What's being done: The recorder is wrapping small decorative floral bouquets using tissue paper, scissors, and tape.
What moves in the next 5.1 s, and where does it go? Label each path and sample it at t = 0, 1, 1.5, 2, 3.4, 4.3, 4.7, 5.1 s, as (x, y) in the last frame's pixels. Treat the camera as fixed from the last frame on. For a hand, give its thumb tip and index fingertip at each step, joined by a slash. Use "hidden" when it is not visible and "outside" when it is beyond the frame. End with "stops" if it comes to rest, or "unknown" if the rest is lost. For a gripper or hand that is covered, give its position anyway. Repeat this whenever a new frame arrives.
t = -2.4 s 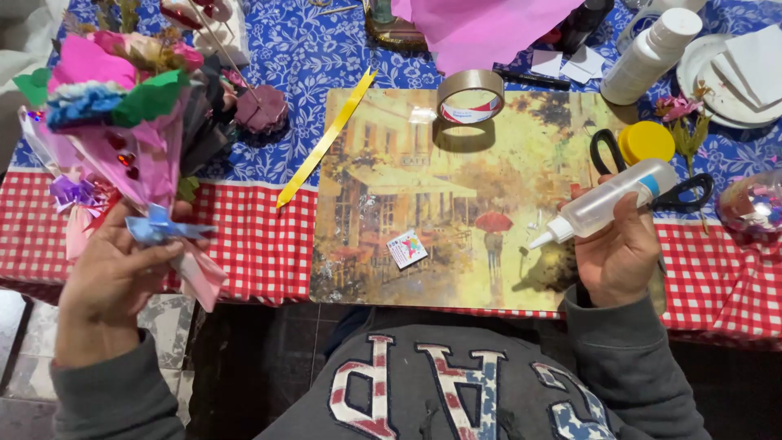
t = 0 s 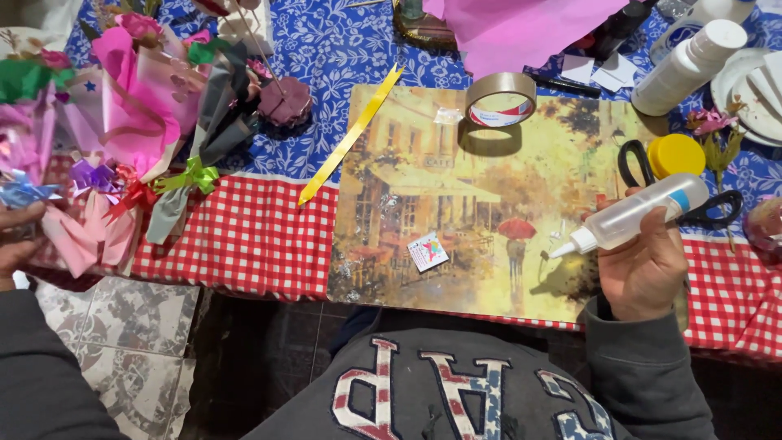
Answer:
pink bouquet with blue bow: (24, 156) (38, 174) (30, 170) (50, 273) stops
clear glue bottle with nozzle: (635, 214) (631, 216) (630, 216) (618, 217) outside (732, 71) stops
roll of tape: (501, 100) (501, 100) (501, 100) (501, 100) (501, 100) (501, 100) (471, 106) (457, 120)
left hand: (43, 239)/(41, 209) (60, 218)/(80, 215) (49, 207)/(72, 210) (161, 284)/(150, 245) (404, 273)/(404, 254) (388, 259)/(391, 239) (363, 196)/(366, 174) (377, 239)/(370, 201)
right hand: (669, 211)/(642, 191) (658, 213)/(628, 199) (658, 213)/(627, 199) (655, 199)/(616, 188) (742, 105)/(751, 98) (658, 153)/(672, 135) (479, 121)/(484, 103) (485, 102)/(494, 106)

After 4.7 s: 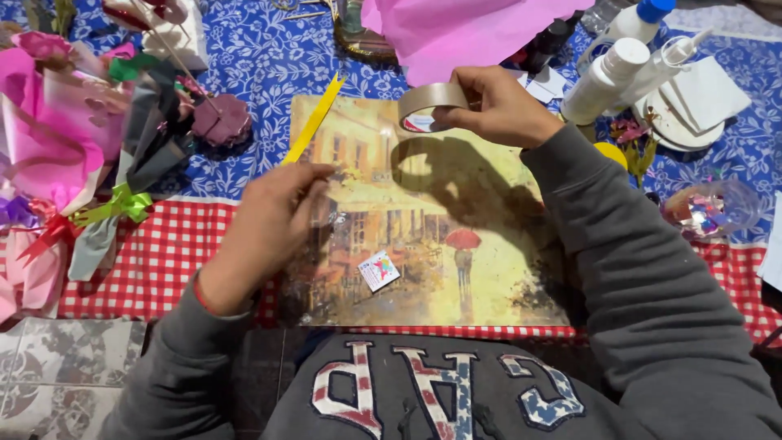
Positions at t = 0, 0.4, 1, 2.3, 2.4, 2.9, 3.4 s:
roll of tape: (433, 108) (427, 118) (568, 116) (356, 227) (326, 238) (286, 239) (291, 212)
yellow ribbon strip: (312, 125) (312, 125) (329, 86) (273, 140) stops
left hand: (332, 198)/(334, 176) (348, 240)/(339, 203) (313, 102)/(309, 95) (320, 301)/(321, 303) (306, 313)/(307, 315) (279, 336)/(284, 348) (287, 334)/(293, 362)
right hand: (439, 122)/(442, 105) (446, 103)/(454, 106) (590, 95)/(565, 99) (360, 235)/(369, 211) (321, 237)/(336, 221) (284, 247)/(279, 217) (264, 243)/(255, 228)

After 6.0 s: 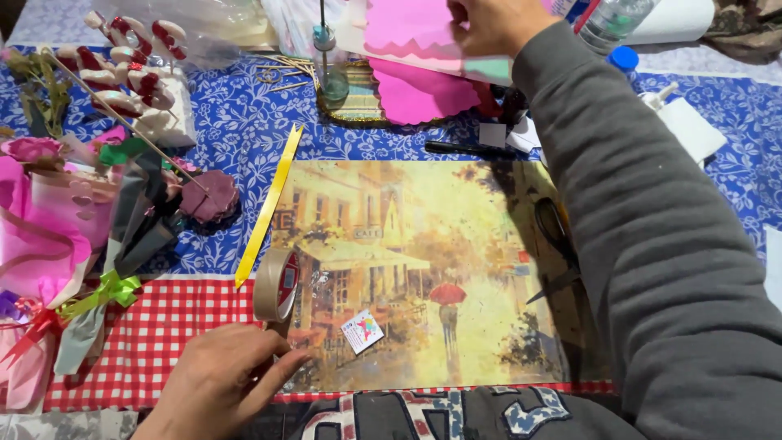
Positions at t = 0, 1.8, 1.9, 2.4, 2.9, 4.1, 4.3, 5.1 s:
translucent pink-edged wrapping sheets: (434, 37) outside (514, 73) (439, 194) (427, 205) (429, 240) (429, 249) (393, 233)
left hand: (298, 361)/(276, 359) (323, 337)/(323, 340) (343, 332)/(351, 331) (367, 302)/(377, 283) (384, 320)/(384, 291) (387, 310)/(382, 291) (386, 321)/(387, 303) (392, 340)/(399, 341)
right hand: (454, 29)/(458, 16) (642, 89)/(602, 94) (619, 128)/(582, 132) (512, 260)/(492, 258) (517, 273)/(501, 266) (508, 234)/(519, 200) (500, 231)/(508, 192) (453, 313)/(440, 244)

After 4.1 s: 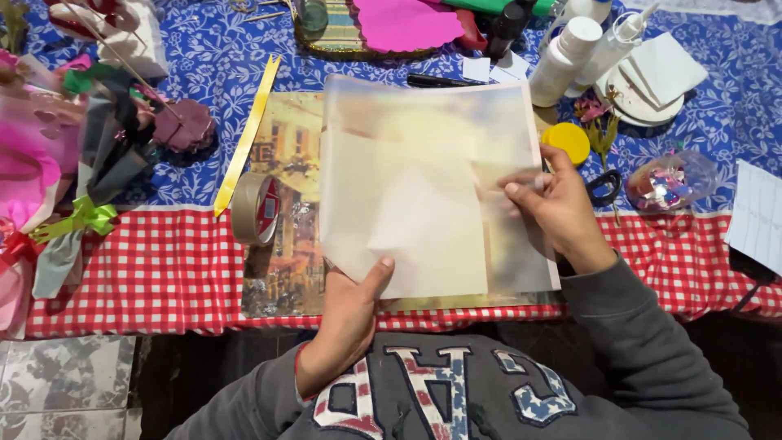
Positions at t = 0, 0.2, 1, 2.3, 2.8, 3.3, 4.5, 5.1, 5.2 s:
small colorful square sticker: (354, 248) (354, 248) (354, 248) (354, 248) (354, 248) hidden (356, 259) (369, 262) (382, 268)
translucent pink-edged wrapping sheets: (430, 189) (430, 198) (393, 180) (408, 176) (423, 176) (422, 185) (508, 118) (463, 200) (463, 204)
left hand: (386, 259)/(380, 241) (385, 270)/(385, 253) (390, 290)/(396, 291) (401, 298)/(411, 318) (404, 296)/(399, 301) (339, 280)/(345, 247) (355, 253)/(382, 248) (370, 260)/(393, 262) (382, 266)/(402, 269)
right hand: (511, 185)/(525, 150) (504, 182)/(514, 141) (452, 263)/(441, 193) (528, 198)/(497, 180) (424, 292)/(410, 267) (423, 298)/(408, 282) (577, 226)/(575, 211) (555, 276)/(538, 260) (554, 276)/(539, 262)

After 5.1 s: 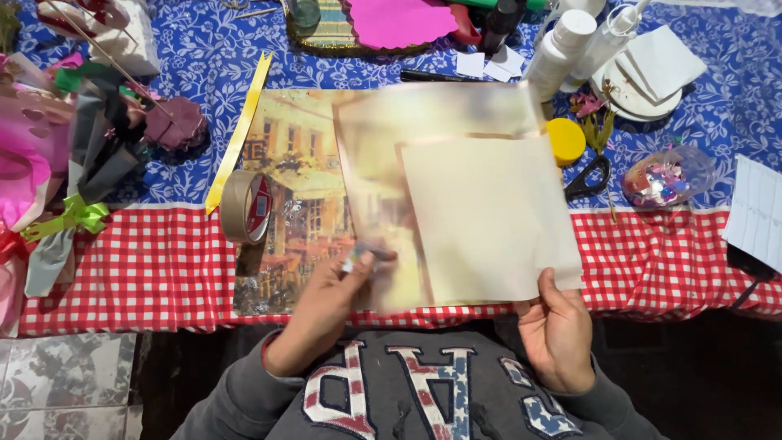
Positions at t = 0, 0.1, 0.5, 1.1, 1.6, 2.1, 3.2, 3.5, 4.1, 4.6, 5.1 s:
small colorful square sticker: (360, 258) (374, 263) (326, 231) (402, 227) (392, 227) (388, 235) (392, 245) stops
translucent pink-edged wrapping sheets: (458, 196) (458, 199) (439, 225) (423, 215) stops
left hand: (364, 257)/(388, 259) (376, 263)/(397, 265) (335, 237)/(343, 231) (411, 235)/(392, 207) (393, 220)/(380, 209) (394, 221)/(395, 213) (401, 230)/(407, 224) stops
right hand: (551, 271)/(535, 255) (550, 271)/(535, 257) (504, 348)/(493, 351) (425, 224)/(417, 206) (407, 222)/(400, 206) (415, 215)/(404, 206) (418, 226)/(409, 220) stops

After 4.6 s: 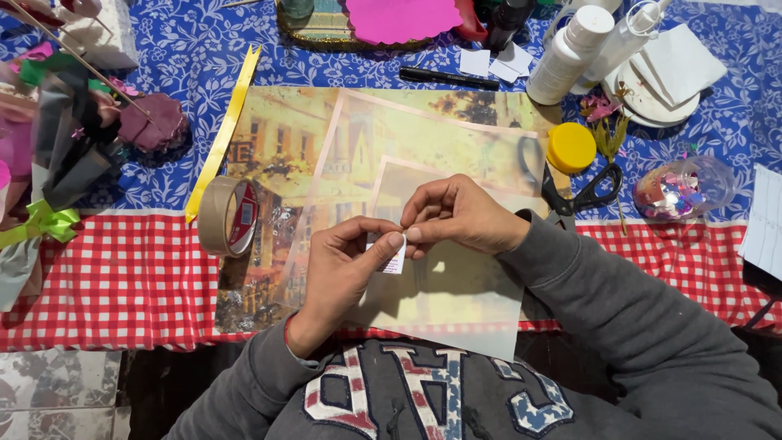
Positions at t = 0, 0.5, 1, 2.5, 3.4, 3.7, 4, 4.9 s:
small colorful square sticker: (389, 253) (389, 253) (389, 255) (381, 223) (382, 144) (379, 148) stops
left hand: (396, 238)/(401, 231) (398, 238)/(403, 232) (397, 240)/(404, 234) (384, 230)/(370, 198) (403, 244)/(382, 209) (408, 257)/(393, 218) stops
right hand: (415, 232)/(407, 225) (415, 233)/(408, 227) (415, 236)/(410, 229) (466, 100)/(450, 90) (388, 136)/(394, 141) (384, 138)/(394, 145) (383, 134)/(396, 142) (382, 134)/(393, 139)

